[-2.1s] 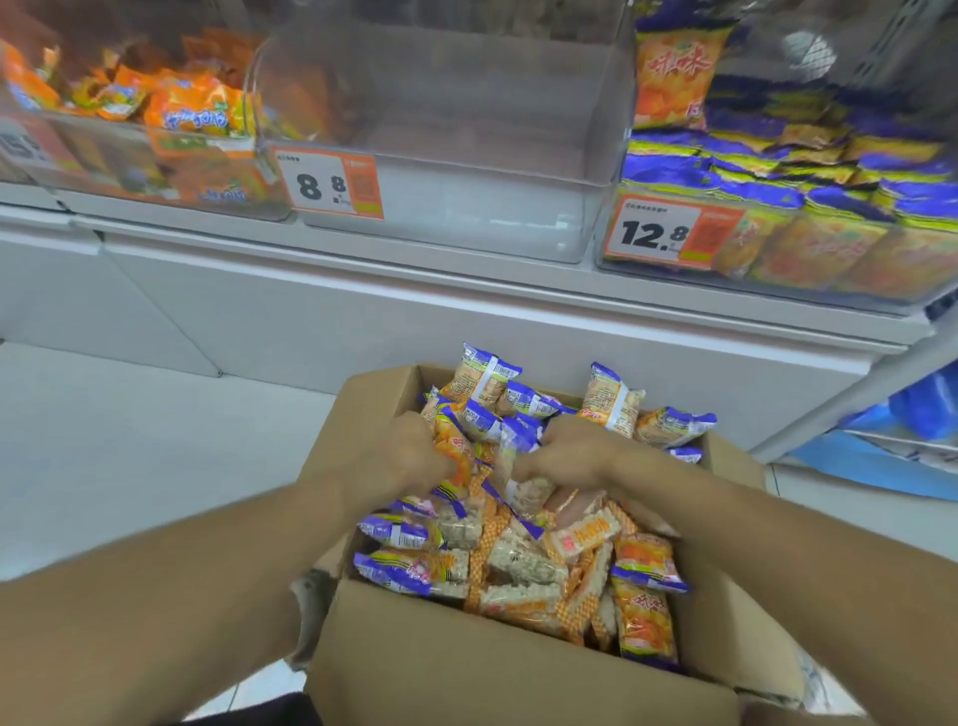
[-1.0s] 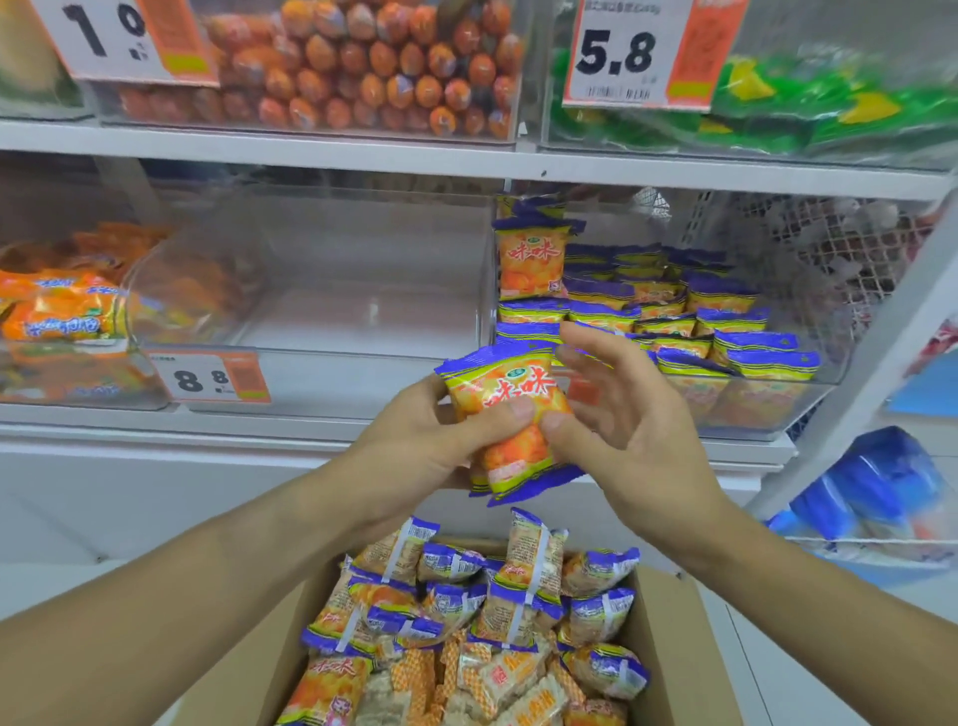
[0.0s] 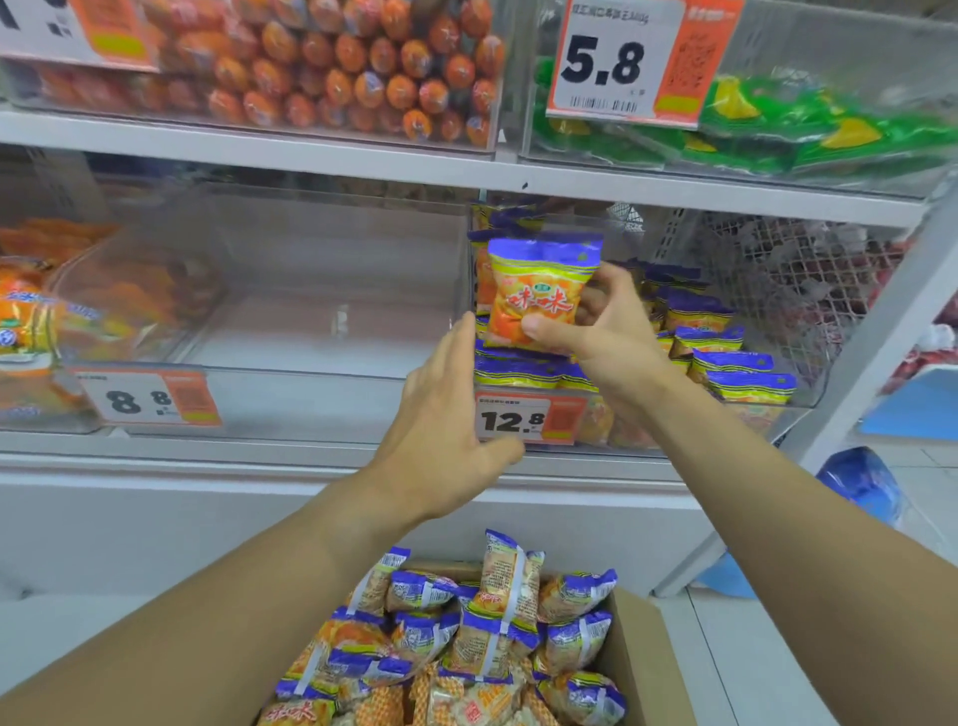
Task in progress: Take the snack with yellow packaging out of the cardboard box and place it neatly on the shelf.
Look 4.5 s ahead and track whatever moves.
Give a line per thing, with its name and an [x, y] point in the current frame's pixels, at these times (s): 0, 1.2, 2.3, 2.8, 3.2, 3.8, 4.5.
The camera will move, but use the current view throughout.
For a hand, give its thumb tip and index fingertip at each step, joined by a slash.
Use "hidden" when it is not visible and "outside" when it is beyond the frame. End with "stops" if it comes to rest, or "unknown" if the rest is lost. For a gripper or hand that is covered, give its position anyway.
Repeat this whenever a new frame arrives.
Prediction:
yellow snack packet with blue edges: [539, 293] [515, 301] stops
yellow snack packet with blue edges: hidden [358, 654] [344, 709] outside outside [313, 559] [491, 465]
yellow snack packet with blue edges: hidden hidden [415, 660] outside outside [469, 514] [535, 468]
left hand: [527, 436]/[498, 316] [455, 397]/[477, 349] outside/[312, 697] outside outside/[289, 694] [343, 510]/[367, 496] [487, 400]/[512, 415]
right hand: [515, 326]/[568, 274] [556, 343]/[562, 310] [436, 709]/[441, 702] outside/[430, 680] outside/[414, 676] [463, 563]/[480, 487] [535, 503]/[525, 414]

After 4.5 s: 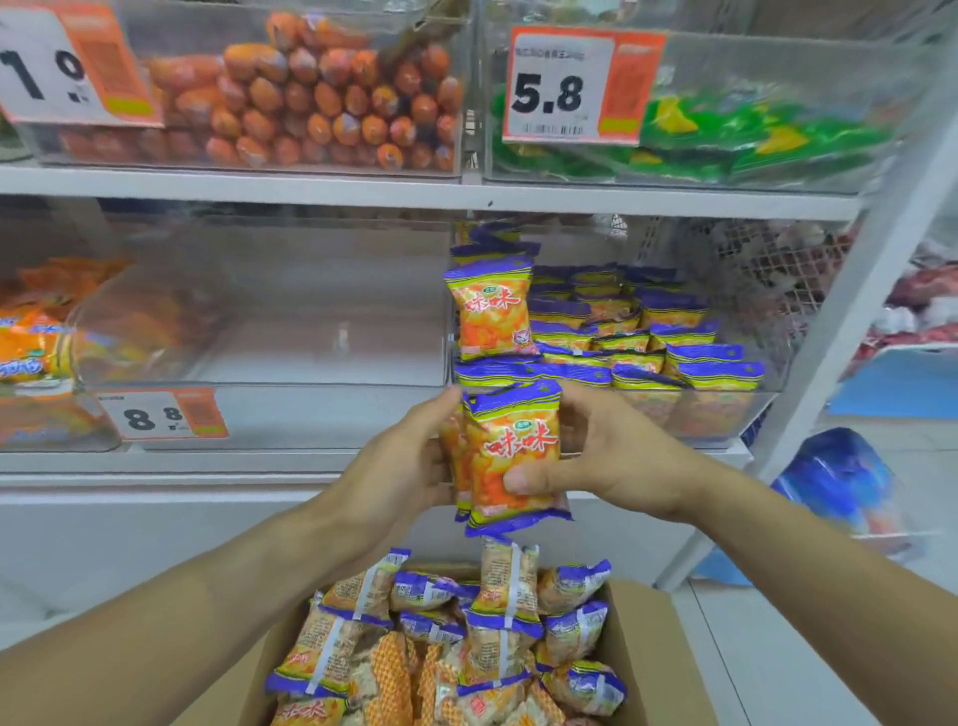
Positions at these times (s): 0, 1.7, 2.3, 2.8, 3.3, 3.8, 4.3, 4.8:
yellow snack packet with blue edges: [513, 457] [564, 246] [556, 256] [560, 263] stops
yellow snack packet with blue edges: hidden hidden hidden hidden outside outside outside [316, 716]
yellow snack packet with blue edges: hidden hidden hidden hidden hidden [485, 648] [461, 668] [424, 614]
right hand: [515, 489]/[505, 410] [537, 259]/[566, 242] [565, 247]/[577, 247] [604, 337]/[619, 304] [461, 635]/[452, 626] [491, 677]/[497, 611] [441, 689]/[484, 640] [405, 642]/[457, 616]

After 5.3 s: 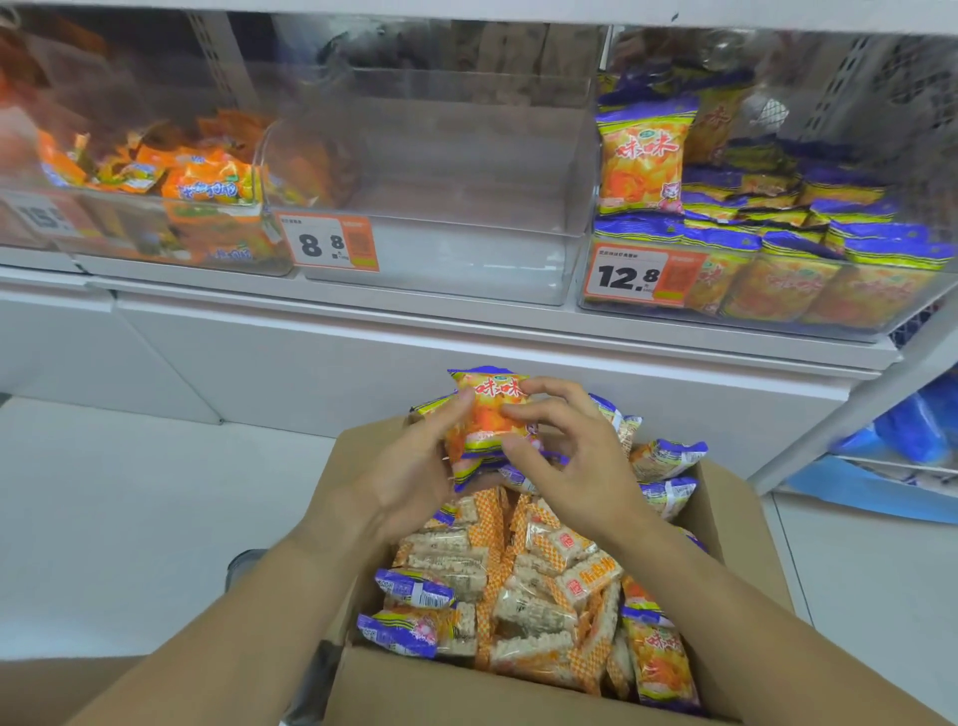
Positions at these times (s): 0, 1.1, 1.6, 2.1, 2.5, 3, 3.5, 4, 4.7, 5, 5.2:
yellow snack packet with blue edges: [446, 442] [787, 166] hidden hidden hidden hidden hidden hidden hidden hidden hidden
yellow snack packet with blue edges: [491, 415] [822, 193] [731, 136] [726, 145] [719, 142] [727, 150] stops
yellow snack packet with blue edges: [415, 588] hidden hidden hidden hidden hidden hidden [419, 589] [490, 501] [493, 492] [495, 468]
yellow snack packet with blue edges: hidden hidden hidden hidden hidden hidden [612, 431] [612, 431] [550, 507] [554, 417] [542, 402]
left hand: [476, 397]/[501, 408] [672, 231]/[603, 152] [658, 262]/[585, 176] [658, 252]/[580, 185] [659, 252]/[580, 188] [643, 238]/[600, 155] [495, 511]/[485, 509] [444, 579]/[422, 565] [503, 502]/[502, 498] [528, 485]/[493, 480] [502, 441]/[510, 448]
right hand: [504, 436]/[500, 411] [809, 198]/[774, 187] [707, 139]/[723, 130] [739, 139]/[735, 142] [728, 116]/[736, 137] [800, 148]/[803, 149] [570, 508]/[570, 493] [549, 538]/[564, 515] [541, 493]/[578, 473] [559, 434]/[580, 411] [536, 434]/[551, 382]

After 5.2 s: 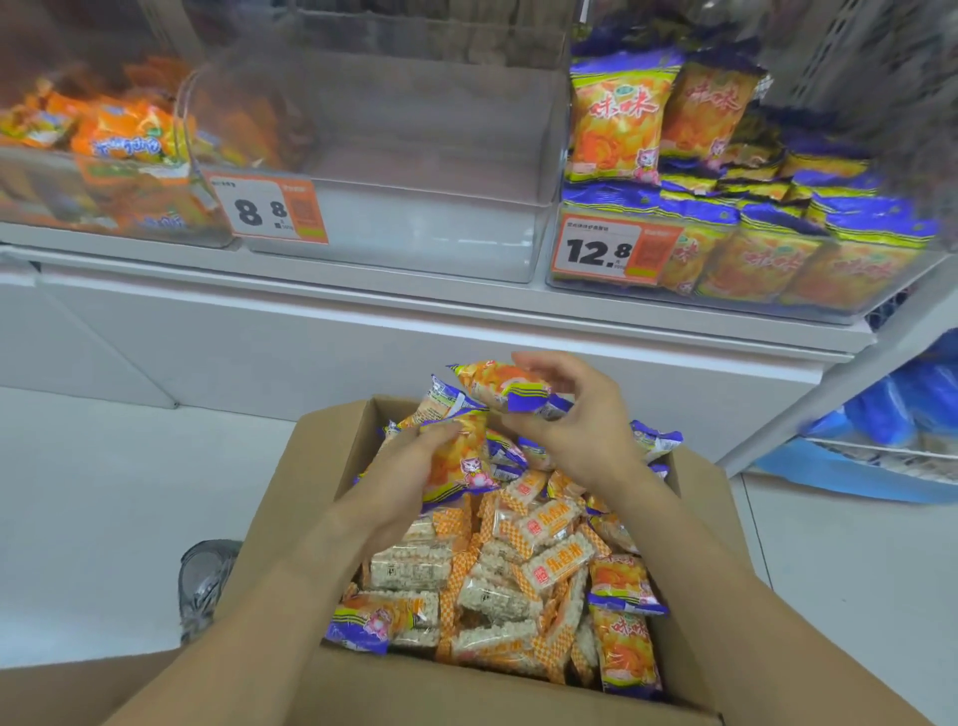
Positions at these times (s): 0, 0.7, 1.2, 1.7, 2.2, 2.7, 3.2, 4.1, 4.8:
yellow snack packet with blue edges: [454, 457] [397, 396] [434, 381] [615, 289] [789, 59] [734, 60] [722, 66] hidden hidden
yellow snack packet with blue edges: [501, 386] [444, 397] [484, 389] [662, 347] [744, 134] [718, 131] [704, 152] [711, 143] [711, 143]
yellow snack packet with blue edges: [371, 620] [371, 620] [371, 620] [371, 620] [371, 620] [371, 620] [371, 620] [371, 620] [355, 632]
yellow snack packet with blue edges: hidden hidden hidden hidden hidden hidden hidden [663, 471] [620, 496]
left hand: [464, 426]/[474, 433] [432, 355]/[466, 365] [496, 377]/[485, 368] [668, 386]/[635, 305] [656, 244]/[566, 105] [641, 255]/[560, 122] [648, 246]/[594, 102] [481, 406]/[490, 388] [410, 634]/[377, 588]
right hand: [499, 419]/[515, 363] [453, 416]/[448, 380] [495, 386]/[485, 375] [644, 385]/[631, 308] [733, 161]/[776, 104] [716, 144]/[765, 96] [707, 156]/[756, 77] [626, 324]/[619, 307] [606, 513]/[597, 477]

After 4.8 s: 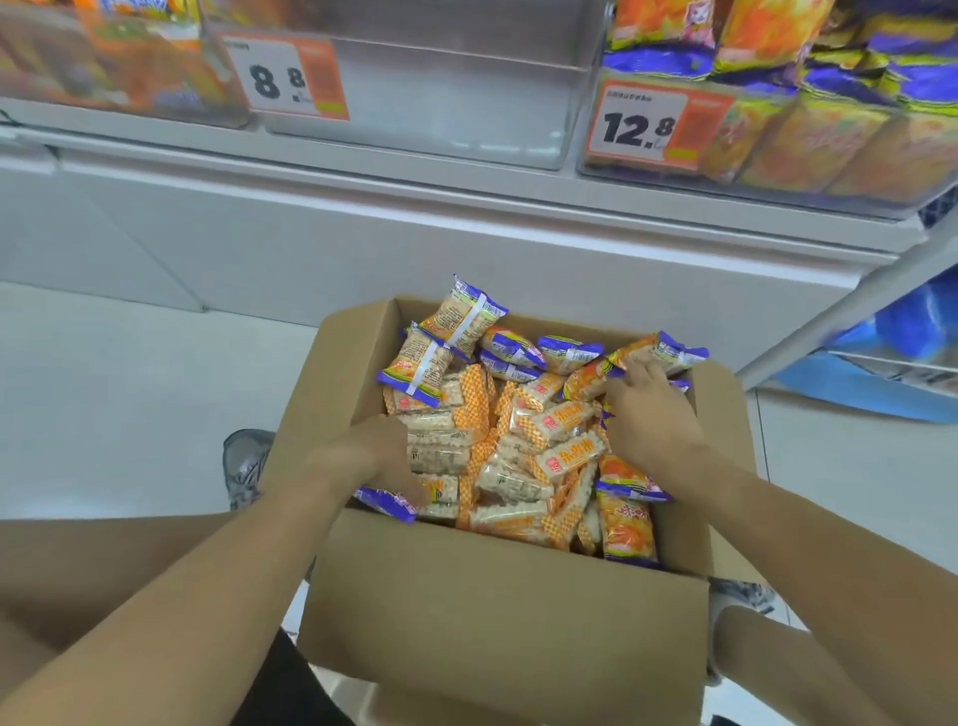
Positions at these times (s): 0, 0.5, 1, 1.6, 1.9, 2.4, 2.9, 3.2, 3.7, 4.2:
yellow snack packet with blue edges: [386, 498] [528, 427] [537, 405] [527, 323] [578, 288] [942, 64] outside outside outside outside
yellow snack packet with blue edges: [636, 401] [631, 412] [589, 375] [567, 321] [618, 312] [924, 103] outside outside outside outside
left hand: [433, 508]/[403, 472] [525, 439]/[521, 439] [561, 399]/[540, 389] [575, 313]/[523, 322] [613, 320]/[573, 301] outside/[885, 69] outside outside/[934, 15] [764, 142]/[792, 125] [820, 112]/[833, 111]
right hand: [620, 417]/[614, 385] [624, 426]/[637, 405] [622, 354]/[629, 369] [580, 405]/[559, 392] [630, 306]/[663, 292] [946, 104]/[842, 122] outside outside outside outside

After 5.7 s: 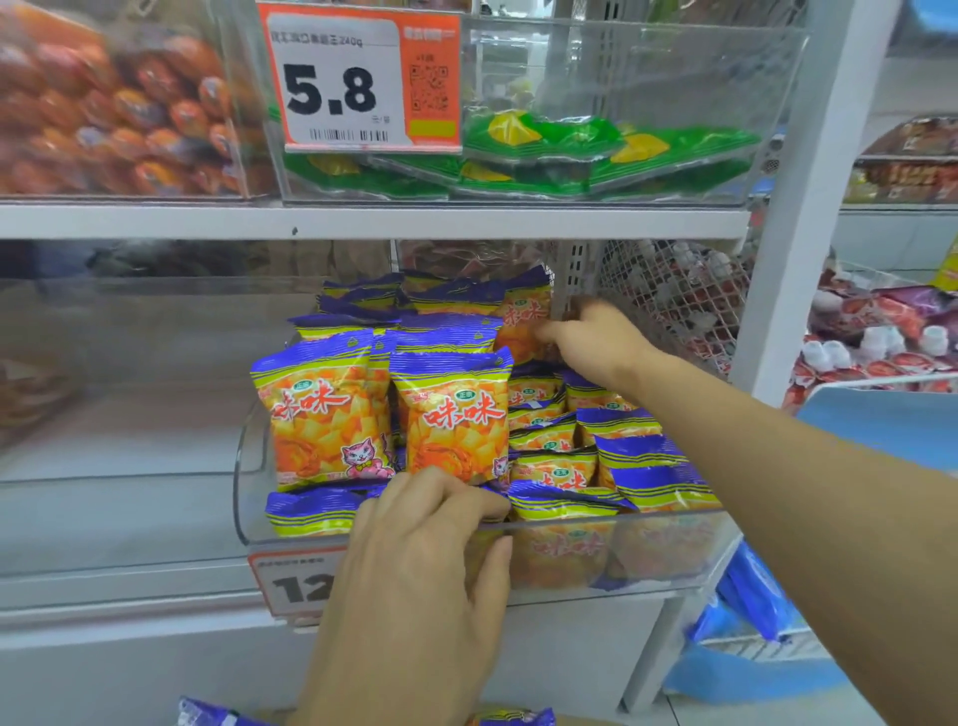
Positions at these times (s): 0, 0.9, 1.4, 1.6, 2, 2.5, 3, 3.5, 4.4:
yellow snack packet with blue edges: [518, 317] [537, 356] stops
yellow snack packet with blue edges: hidden hidden outside outside outside outside outside outside [532, 661]
left hand: [509, 540]/[510, 513] outside outside outside outside outside outside outside [433, 644]/[451, 609]
right hand: [525, 330]/[538, 336] outside outside outside outside outside outside outside outside/[459, 621]

